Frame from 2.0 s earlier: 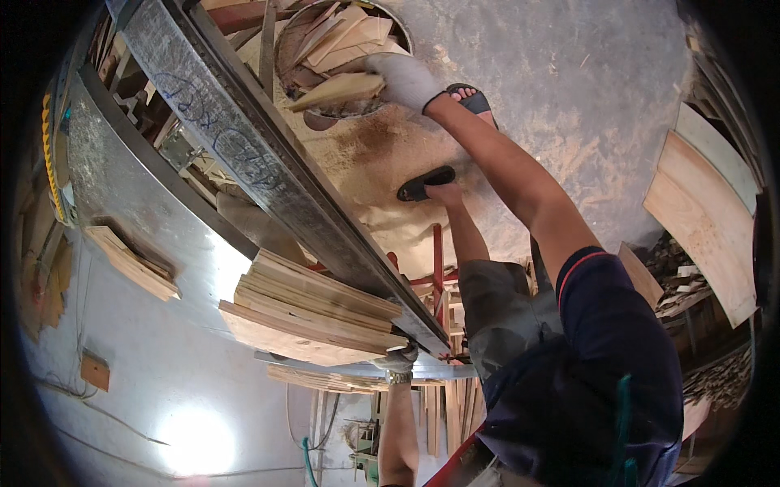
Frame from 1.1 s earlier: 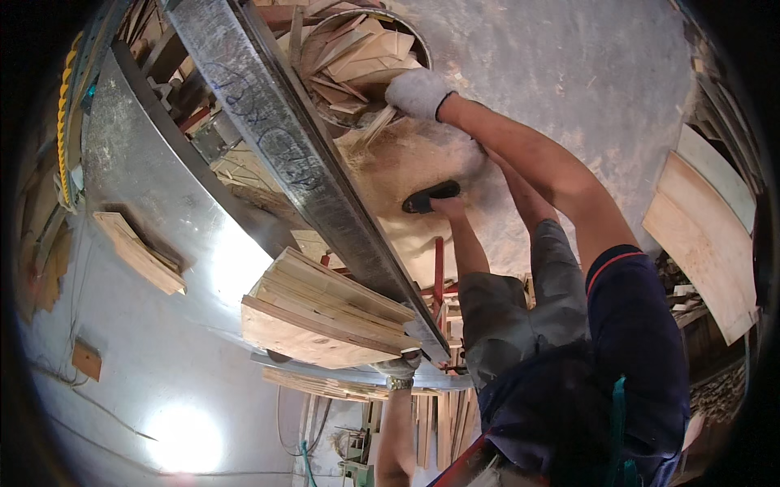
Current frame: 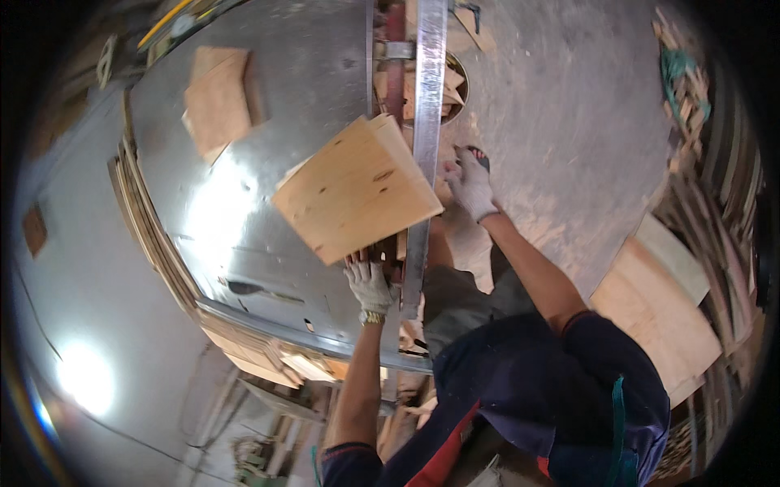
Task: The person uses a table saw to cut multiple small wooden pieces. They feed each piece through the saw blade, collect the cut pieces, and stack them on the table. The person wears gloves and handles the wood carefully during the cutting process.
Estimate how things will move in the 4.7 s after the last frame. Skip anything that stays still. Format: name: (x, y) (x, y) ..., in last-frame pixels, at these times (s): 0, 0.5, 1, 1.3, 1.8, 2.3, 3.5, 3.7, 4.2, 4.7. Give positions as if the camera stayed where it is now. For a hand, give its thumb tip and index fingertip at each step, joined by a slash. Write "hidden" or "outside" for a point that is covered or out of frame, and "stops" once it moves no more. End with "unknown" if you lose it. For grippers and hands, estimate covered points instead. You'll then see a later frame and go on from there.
reddish plywood panel: (353, 192) (339, 196) (346, 308) (348, 306) (337, 290) (306, 288) (272, 279) (265, 276) (246, 276) (216, 274)
left hand: (394, 269)/(373, 252) (340, 229)/(334, 225) (370, 328)/(367, 322) (389, 322)/(375, 325) (370, 295)/(347, 294) (340, 293)/(318, 291) (304, 285)/(284, 282) (297, 283)/(279, 280) (272, 277)/(255, 274) (236, 274)/(225, 274)
right hand: (444, 169)/(453, 148) (420, 179)/(422, 158) (373, 266)/(363, 249) (387, 260)/(365, 249) (373, 246)/(351, 238) (367, 225)/(360, 220) (376, 229)/(372, 225) (379, 229)/(374, 225) (367, 229)/(366, 224) (222, 234)/(225, 227)

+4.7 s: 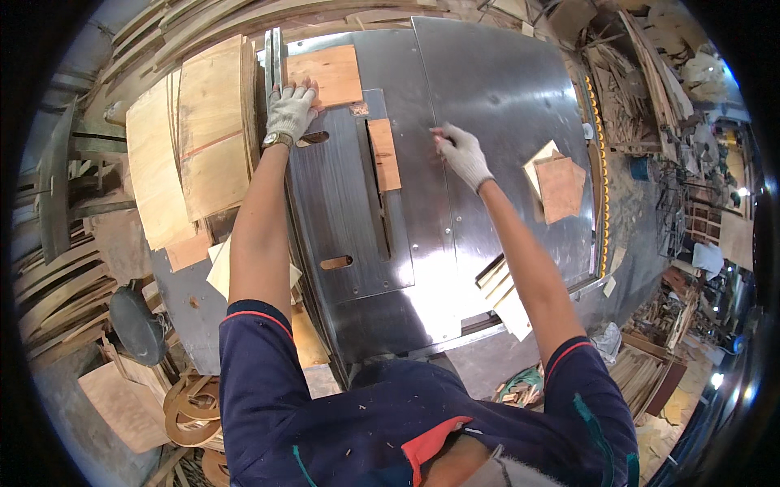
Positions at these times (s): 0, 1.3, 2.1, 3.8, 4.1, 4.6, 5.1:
reddish plywood panel: (324, 77) (339, 78) (552, 206) stops
reddish plywood offcut strip: (384, 155) (448, 260) (472, 348) hidden hidden hidden hidden
pale plywood panel with knots: (517, 312) (517, 312) (517, 312) (433, 324) (419, 326) (388, 313) (363, 297)
left hand: (316, 108)/(313, 87) (285, 108)/(287, 110) (476, 265)/(464, 253) (387, 338)/(384, 319) (374, 338)/(370, 320) (368, 346)/(355, 334) (361, 309)/(350, 285)
right hand: (440, 141)/(436, 137) (441, 276)/(449, 264) (464, 344)/(459, 348) (453, 301)/(462, 278) (441, 290)/(448, 271) (418, 318)/(418, 293) (409, 312)/(399, 282)

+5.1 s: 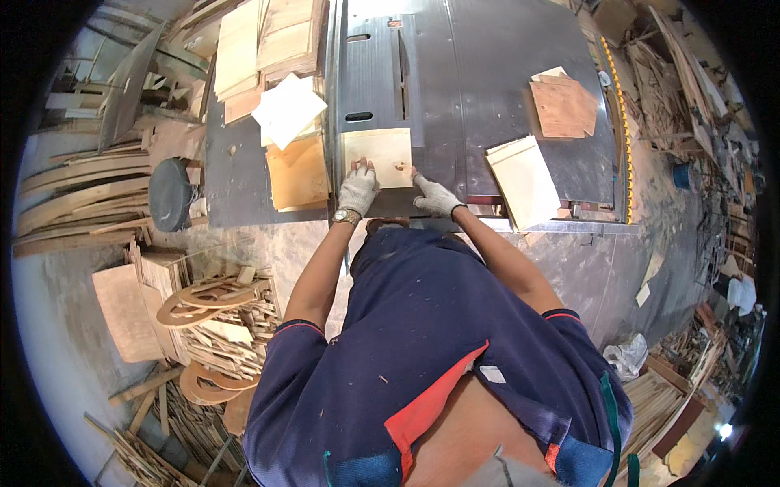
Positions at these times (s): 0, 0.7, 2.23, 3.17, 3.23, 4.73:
pale plywood panel with knots: (377, 158) (375, 108) (369, 64) outside (380, 1) (562, 111)
left hand: (376, 190)/(370, 161) (368, 136)/(365, 115) (365, 90)/(364, 71) (376, 15)/outside (375, 12)/outside (494, 187)/(491, 165)
right hand: (420, 198)/(416, 167) (446, 197)/(448, 167) (446, 206)/(451, 175) (453, 229)/(456, 205) (453, 230)/(456, 206) (515, 218)/(519, 222)

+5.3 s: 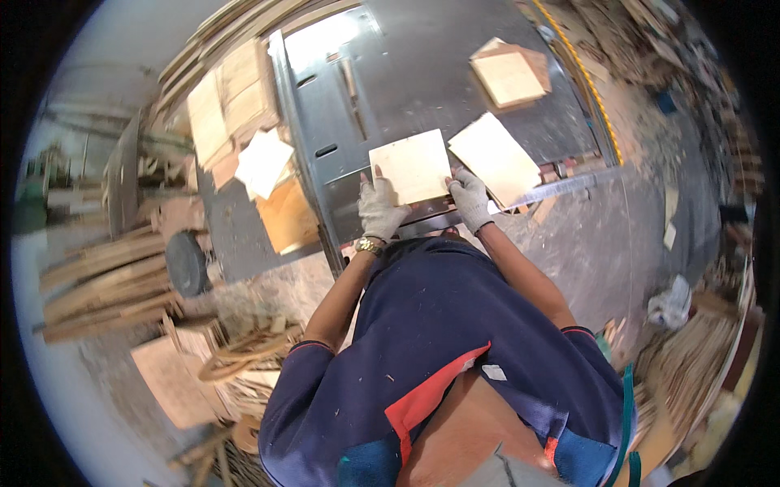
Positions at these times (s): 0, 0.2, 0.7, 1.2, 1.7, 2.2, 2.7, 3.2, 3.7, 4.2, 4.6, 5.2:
plain pale plywood panel: (411, 168) (380, 190) (359, 188) (351, 173) (342, 145) (336, 131) (328, 121) (327, 117) (326, 107) (325, 95) (312, 68) (310, 44)
left hand: (413, 210)/(378, 170) (386, 223)/(353, 194) (377, 230)/(356, 202) (354, 204)/(342, 181) (344, 176)/(333, 154) (340, 159)/(331, 141) (321, 148)/(318, 128) (322, 144)/(319, 132) (325, 136)/(318, 114) (323, 123)/(317, 102) (312, 89)/(308, 74) (310, 63)/(305, 49)
right hand: (444, 180)/(442, 182) (417, 189)/(413, 192) (403, 213)/(396, 190) (423, 190)/(414, 171) (435, 183)/(427, 169) (432, 185)/(427, 171) (421, 184)/(418, 171) (425, 184)/(422, 171) (431, 190)/(427, 177) (435, 192)/(430, 178) (445, 177)/(441, 170) (348, 32)/(355, 32)

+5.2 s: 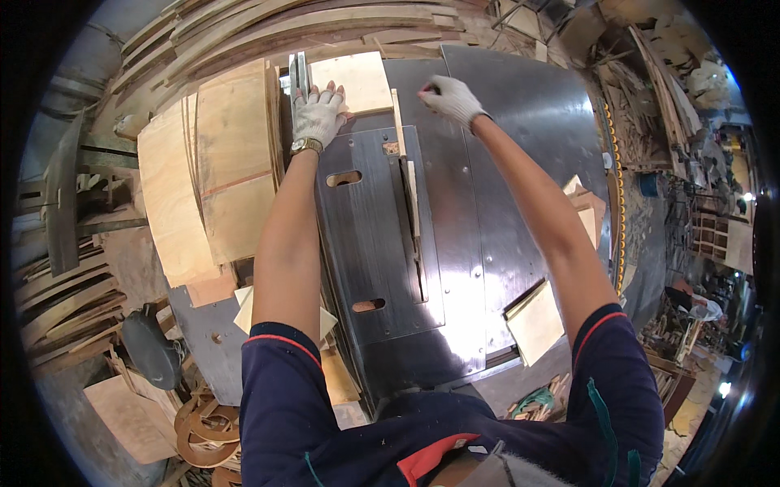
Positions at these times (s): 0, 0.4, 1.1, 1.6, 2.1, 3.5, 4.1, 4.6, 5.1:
plain pale plywood panel: (350, 84) (345, 74) (344, 54) (296, 159) (470, 345) (590, 292) stops
thin pale wood strip: (397, 122) (414, 121) (480, 221) (449, 274) (531, 344) (517, 335) hidden hidden hidden
thin pale wood strip: (413, 198) (413, 198) (444, 260) (430, 266) (534, 336) hidden hidden hidden hidden
left hand: (341, 116)/(338, 88) (339, 103)/(333, 74) (327, 77)/(315, 78) (265, 186)/(252, 173) (421, 333)/(417, 318) (471, 357)/(464, 350) (475, 347)/(470, 340) (495, 302)/(493, 275) (490, 303)/(485, 277)
right hand: (421, 97)/(427, 96) (405, 92)/(414, 87) (476, 196)/(477, 179) (451, 280)/(453, 279) (516, 364)/(518, 363) (509, 349)/(505, 350) (528, 339)/(529, 337) (513, 336)/(514, 332) (508, 333)/(512, 326)

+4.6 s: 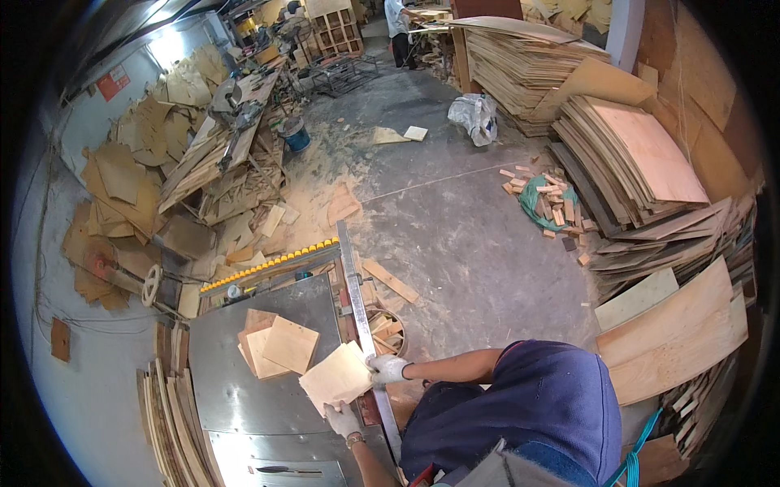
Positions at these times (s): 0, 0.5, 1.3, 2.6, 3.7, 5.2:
thin pale wood strip: hidden hidden (339, 395) (354, 407) (351, 427) (351, 432)
left hand: (343, 401)/(324, 403) (343, 407)/(325, 410) (323, 410)/(306, 408) (328, 417)/(328, 410) (349, 390)/(341, 392) (350, 395)/(341, 397)
right hand: (374, 377)/(377, 370) (372, 383)/(374, 371) (364, 397)/(361, 386) (379, 409)/(370, 396) (379, 414)/(375, 404) (376, 421)/(376, 408)

